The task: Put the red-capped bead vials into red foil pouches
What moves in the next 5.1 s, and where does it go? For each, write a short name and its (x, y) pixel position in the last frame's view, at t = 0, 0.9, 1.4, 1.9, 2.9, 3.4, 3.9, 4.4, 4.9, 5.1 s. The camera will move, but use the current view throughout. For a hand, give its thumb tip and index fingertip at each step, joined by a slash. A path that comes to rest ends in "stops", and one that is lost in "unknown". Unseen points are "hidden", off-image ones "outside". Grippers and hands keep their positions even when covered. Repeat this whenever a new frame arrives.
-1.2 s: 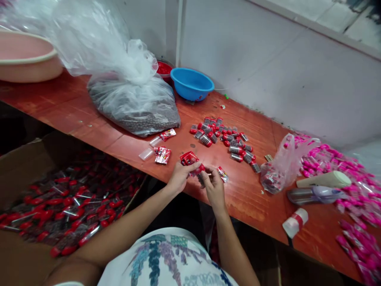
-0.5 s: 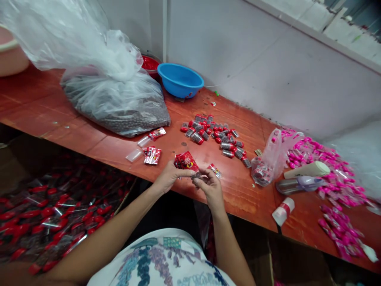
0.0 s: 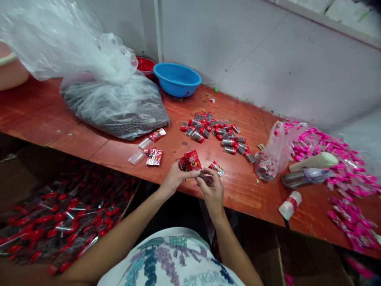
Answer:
stack of red foil pouches: (189, 161) (185, 161) (189, 165) (188, 171) (190, 162) (188, 161) (187, 161) (187, 159) (192, 162) (193, 162)
red-capped bead vial: hidden hidden hidden hidden (237, 147) (229, 159) (214, 171) (209, 174) stops
left hand: (199, 173)/(195, 166) (195, 168)/(192, 165) (201, 175)/(197, 168) (197, 171)/(195, 168) (197, 159)/(194, 159) (194, 159)/(192, 160) (198, 161)/(193, 161) (198, 162)/(193, 160) (204, 171)/(197, 166) (205, 173)/(199, 166)
right hand: (199, 178)/(203, 170) (197, 181)/(201, 169) (197, 183)/(203, 166) (209, 179)/(212, 168) (227, 147)/(230, 146) (226, 163)/(228, 155) (212, 175)/(216, 166) (207, 181)/(212, 170) (205, 182)/(208, 172) (204, 182)/(208, 171)

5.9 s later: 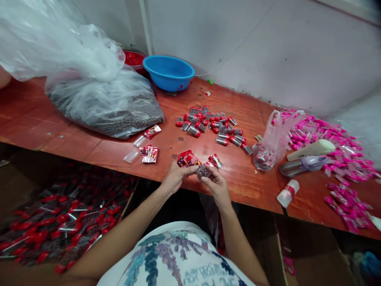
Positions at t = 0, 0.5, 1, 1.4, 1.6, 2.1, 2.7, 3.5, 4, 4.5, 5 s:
red-capped bead vial: (202, 171) (204, 170) (204, 174) (212, 166) (213, 162) stops
red-capped bead vial: (222, 141) (222, 141) (222, 141) (222, 141) (222, 141) (222, 141) (222, 141) (220, 142) (217, 155) (200, 168) (203, 170)
left hand: (198, 167)/(194, 162) (201, 169)/(198, 162) (203, 175)/(199, 167) (198, 166)/(197, 163) (200, 165)/(198, 162) (199, 160)/(196, 158) (196, 153)/(192, 151) (190, 153)/(186, 155) (188, 153)/(185, 155) (190, 154)/(187, 155) (200, 161)/(195, 159)
right hand: (202, 178)/(204, 165) (204, 176)/(208, 167) (202, 180)/(203, 168) (216, 170)/(217, 164) (206, 169)/(208, 163) (203, 161)/(201, 158) (198, 155)/(192, 151) (217, 141)/(223, 139) (214, 160)/(218, 148) (200, 172)/(201, 159) (201, 173)/(203, 163)

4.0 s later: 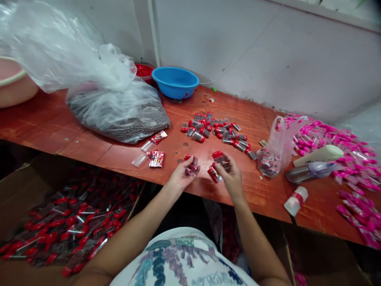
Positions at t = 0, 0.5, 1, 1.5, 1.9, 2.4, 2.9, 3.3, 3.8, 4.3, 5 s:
stack of red foil pouches: (191, 164) (188, 163) (192, 159) (195, 162) (197, 163) (201, 166) (199, 166) (206, 163) (206, 166) (195, 165) (193, 162)
red-capped bead vial: (221, 160) (206, 172) (209, 174) (211, 175) (212, 172) (214, 172) (223, 168) (229, 166) stops
red-capped bead vial: (251, 154) (251, 154) (251, 154) (251, 154) (251, 154) (251, 154) (251, 154) (251, 154) (251, 154) (249, 153) (209, 171)
left hand: (193, 157)/(190, 159) (195, 158)/(192, 159) (205, 165)/(200, 163) (207, 171)/(204, 158) (209, 173)/(205, 162) (211, 175)/(208, 167) (206, 167)/(205, 164) (214, 165)/(211, 162) (213, 166)/(210, 163) (203, 163)/(201, 163) (200, 160)/(197, 160)
right hand: (219, 164)/(223, 152) (205, 176)/(206, 164) (206, 177)/(208, 167) (205, 179)/(209, 171) (206, 178)/(210, 170) (209, 180)/(212, 165) unknown

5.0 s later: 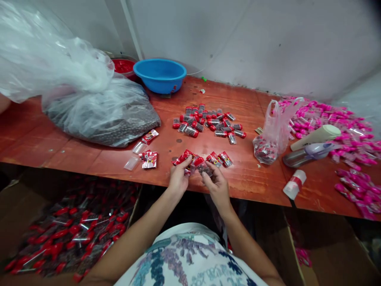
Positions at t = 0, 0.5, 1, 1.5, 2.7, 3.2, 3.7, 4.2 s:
red-capped bead vial: (204, 167) (204, 170) (204, 172) (205, 173) (205, 175) (205, 174) (201, 174) (204, 174)
left hand: (193, 157)/(190, 158) (200, 163)/(194, 161) (199, 165)/(194, 157) (199, 168)/(193, 153) (200, 169)/(196, 161) (196, 169)/(193, 165) (193, 166)/(191, 164) (194, 169)/(193, 165)
right hand: (204, 174)/(205, 162) (205, 175)/(204, 163) (205, 178)/(204, 164) (205, 179)/(205, 166) (209, 181)/(207, 168) (208, 180)/(206, 168) (208, 179)/(206, 169) (208, 181)/(209, 171)

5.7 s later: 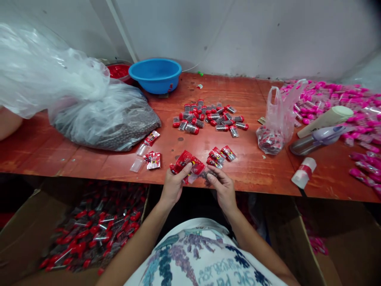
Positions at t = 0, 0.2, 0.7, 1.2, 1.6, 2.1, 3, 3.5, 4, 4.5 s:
left hand: (191, 165)/(190, 162) (191, 165)/(190, 162) (193, 167)/(191, 162) (192, 167)/(188, 164) (197, 171)/(192, 168) (199, 174)/(193, 162) (196, 163)/(195, 160) (197, 164)/(192, 161) (196, 162)/(190, 155) (193, 164)/(186, 157)
right hand: (209, 176)/(208, 166) (210, 176)/(210, 166) (203, 181)/(203, 170) (203, 182)/(203, 172) (202, 184)/(203, 174) (202, 185)/(202, 175) (203, 178)/(203, 166) (201, 179)/(199, 167) (203, 177)/(204, 164) (204, 178)/(201, 168)

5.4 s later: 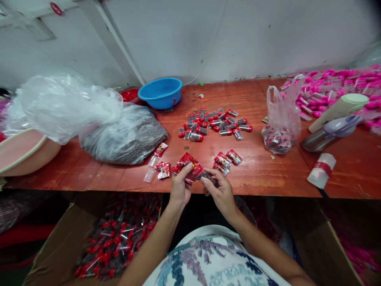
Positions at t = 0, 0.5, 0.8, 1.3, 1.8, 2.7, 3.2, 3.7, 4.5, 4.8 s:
stack of red foil pouches: (186, 166) (184, 170) (184, 169) (184, 172) (183, 169) (188, 169) (185, 174) (187, 190) (178, 175) (180, 174)
red-capped bead vial: (205, 175) (205, 175) (207, 173) (206, 170) (203, 174) (206, 178) (202, 189) (193, 214) (198, 184) (202, 178)
left hand: (193, 165)/(190, 164) (193, 165)/(189, 166) (190, 165)/(190, 165) (192, 166)/(194, 165) (193, 165)/(191, 165) (205, 179)/(200, 169) (198, 182)/(196, 177) (193, 213)/(198, 184) (189, 180)/(189, 175) (193, 175)/(190, 172)
right hand: (204, 180)/(203, 171) (205, 179)/(204, 170) (206, 178)/(205, 167) (209, 178)/(207, 166) (207, 184)/(205, 173) (207, 185)/(207, 179) (206, 179)/(202, 178) (203, 202)/(200, 201) (200, 184)/(198, 174) (202, 182)/(200, 173)

